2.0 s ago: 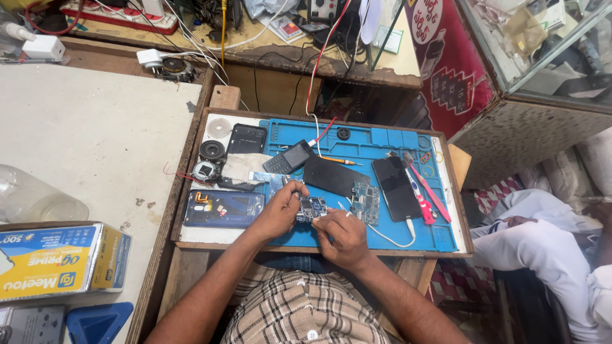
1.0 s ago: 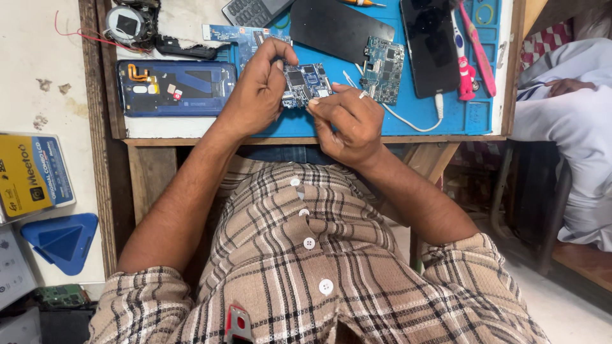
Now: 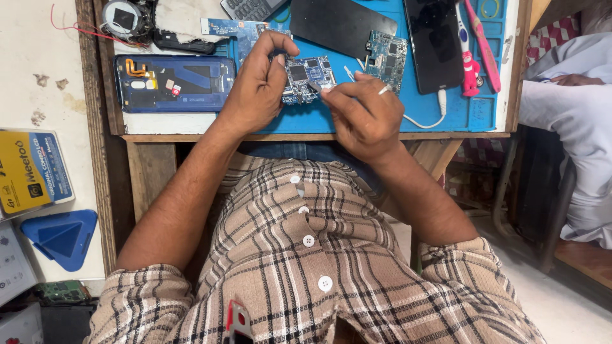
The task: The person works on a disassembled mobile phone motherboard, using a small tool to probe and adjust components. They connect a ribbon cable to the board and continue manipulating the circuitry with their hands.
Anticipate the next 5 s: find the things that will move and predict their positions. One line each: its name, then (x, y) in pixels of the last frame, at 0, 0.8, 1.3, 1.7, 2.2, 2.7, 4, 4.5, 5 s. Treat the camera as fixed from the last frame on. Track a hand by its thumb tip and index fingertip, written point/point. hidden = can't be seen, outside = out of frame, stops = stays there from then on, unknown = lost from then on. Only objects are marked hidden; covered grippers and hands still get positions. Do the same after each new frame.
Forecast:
blue L-shaped phone motherboard: (308, 78) (307, 80) (306, 80) (303, 83) (303, 81) (303, 79) (299, 62) (294, 60) (294, 59)
small metal blade tool: (316, 87) (317, 88) (315, 88) (311, 91) (310, 90) (309, 87) (309, 78) (308, 75) (305, 71)
small black square chip: (297, 73) (299, 74) (298, 75) (296, 76) (296, 75) (295, 74) (290, 56) (288, 51) (286, 51)
left hand: (283, 58)/(295, 51) (283, 59)/(295, 52) (282, 58)/(295, 53) (282, 60)/(296, 52) (282, 61)/(297, 55) (282, 61)/(296, 56) (276, 38)/(289, 32) (274, 33)/(288, 29) (272, 31)/(287, 27)
right hand: (325, 96)/(326, 93) (323, 97)/(327, 93) (321, 97)/(325, 95) (326, 101)/(319, 98) (319, 100)/(315, 94) (326, 99)/(316, 91) (316, 100)/(311, 82) (319, 97)/(311, 77) (317, 90)/(310, 71)

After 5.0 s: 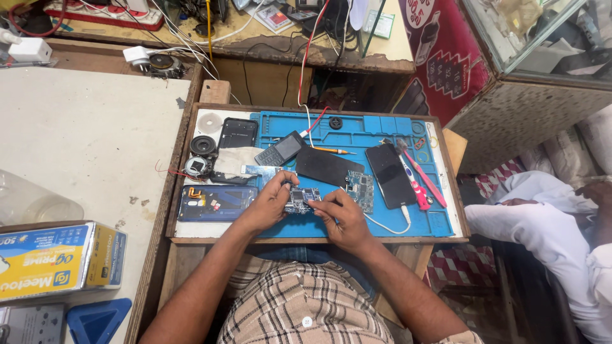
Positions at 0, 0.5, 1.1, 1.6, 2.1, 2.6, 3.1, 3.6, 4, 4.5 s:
blue L-shaped phone motherboard: (302, 200) (301, 198) (301, 201) (302, 200) (305, 198) (306, 202) (310, 198) (312, 194) (312, 207) (318, 212)
left hand: (290, 186)/(298, 184) (291, 184)/(298, 184) (292, 185)/(299, 184) (294, 186)/(301, 178) (299, 193)/(301, 169) (305, 197)/(302, 164) (311, 206)/(286, 155) (309, 205)/(275, 156) (302, 215)/(280, 179) (311, 218)/(305, 192)
right hand: (315, 212)/(310, 201) (321, 211)/(310, 200) (318, 210)/(317, 205) (317, 209)/(318, 204) (319, 207)/(318, 202) (322, 205)/(321, 198) (324, 205)/(323, 200) (330, 206)/(331, 200) (338, 209)/(340, 204) (335, 213)/(335, 208)

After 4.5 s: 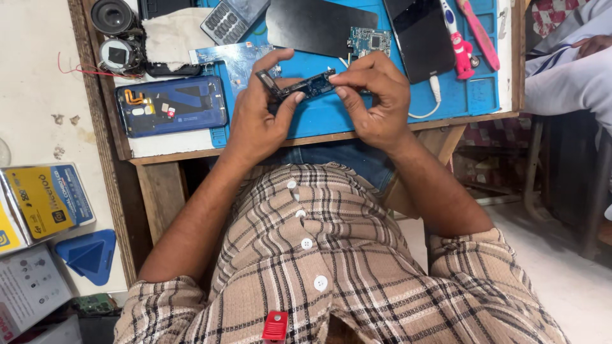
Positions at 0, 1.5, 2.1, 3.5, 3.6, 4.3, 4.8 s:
left hand: (301, 95)/(286, 53) (302, 92)/(301, 80) (303, 93)/(302, 82) (305, 96)/(305, 90) stops
right hand: (337, 86)/(337, 79) (326, 73)/(331, 69) (325, 75)/(332, 67) (334, 76)/(346, 79) (333, 76)/(346, 78) (334, 75)/(346, 77) (335, 77)/(341, 71)

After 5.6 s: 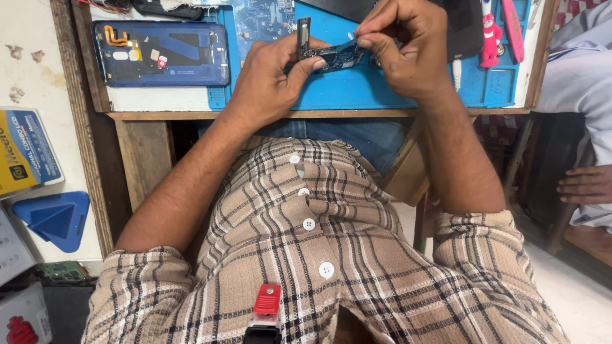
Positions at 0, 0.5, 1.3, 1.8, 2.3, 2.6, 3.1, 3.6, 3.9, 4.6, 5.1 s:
blue L-shaped phone motherboard: (336, 57) (337, 60) (337, 58) (340, 59) (339, 60) (339, 59) (341, 56) (335, 55) (335, 55) (329, 41) (315, 55)
small metal blade tool: (350, 43) (343, 48) (344, 43) (349, 46) (346, 48) (346, 48) (343, 46) (343, 38) (343, 35) (336, 17) (332, 4)
left hand: (323, 61)/(327, 51) (324, 62)/(328, 52) (325, 59)/(328, 49) (325, 61)/(327, 51) (322, 59)/(328, 52) (323, 59)/(328, 51) (325, 59)/(330, 46) (325, 58)/(328, 26) (314, 51)/(326, 21) (309, 30)/outside (303, 24)/outside
right hand: (359, 31)/(367, 31) (353, 34)/(365, 35) (355, 34)/(360, 26) (362, 33)/(369, 36) (359, 40)/(371, 43) (360, 41)/(374, 45) (350, 42)/(362, 43) (353, 29)/(360, 29) (349, 26)/(357, 27) outside outside/(350, 0)

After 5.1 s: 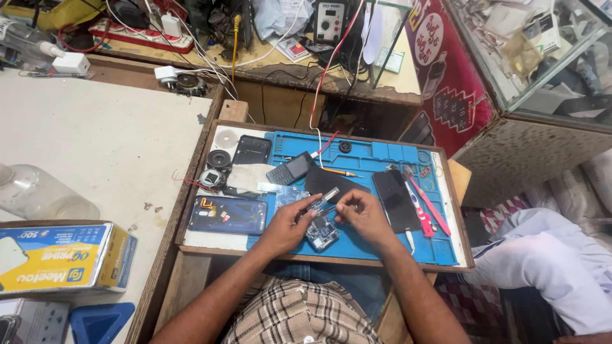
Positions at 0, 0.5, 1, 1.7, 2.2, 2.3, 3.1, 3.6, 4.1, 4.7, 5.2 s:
blue L-shaped phone motherboard: (320, 230) (316, 227) (315, 218) (314, 218) (316, 225) (316, 225) (316, 228) (314, 229) (320, 229) (322, 233) (321, 234)
small metal blade tool: (330, 210) (329, 212) (331, 208) (332, 215) (362, 201) (362, 201) (360, 208) hidden hidden hidden hidden
small black square chip: (319, 223) (316, 221) (319, 214) (318, 214) (312, 218) (312, 217) (309, 217) (308, 215) (312, 220) stops
left hand: (315, 215)/(321, 195) (325, 235)/(322, 196) (323, 224)/(314, 195) (319, 224)/(314, 194) (312, 223)/(311, 199) (312, 221)/(311, 198) (306, 220)/(313, 210) (305, 217)/(312, 208) (310, 225)/(315, 212) (315, 234)/(317, 219) (310, 229)/(313, 216)
right hand: (338, 208)/(340, 209) (335, 210)/(339, 212) (337, 209)/(340, 209) (338, 216)/(341, 215) (368, 204)/(371, 207) (367, 204)/(371, 207) (366, 209)/(371, 212) (353, 222)/(361, 223) (351, 228)/(353, 224) stops

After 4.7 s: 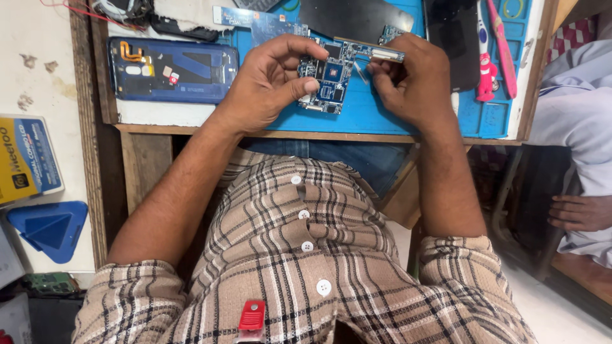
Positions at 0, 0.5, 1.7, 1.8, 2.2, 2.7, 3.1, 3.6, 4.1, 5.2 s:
blue L-shaped phone motherboard: (327, 78) (325, 81) (321, 82) (320, 78) (329, 79) (329, 80) (331, 79) (323, 80) (318, 38) (313, 29)
small black square chip: (318, 70) (313, 66) (313, 61) (314, 56) (325, 63) (326, 68) (328, 69) (316, 60) (308, 11) (305, 2)
left hand: (316, 84)/(321, 54) (309, 79)/(315, 50) (304, 65)/(321, 44) (307, 60)/(322, 39) (322, 73)/(329, 48) (321, 78)/(332, 52) (323, 82)/(333, 55) (310, 68)/(320, 42) (305, 23)/outside (307, 8)/outside
right hand: (374, 66)/(380, 61) (371, 64)/(380, 66) (374, 65)/(384, 59) (373, 63)/(383, 59) (370, 62)/(380, 57) (368, 62)/(379, 61) (370, 63)/(380, 61) (365, 61)/(377, 58) (389, 48)/(390, 31) (378, 38)/(388, 27)

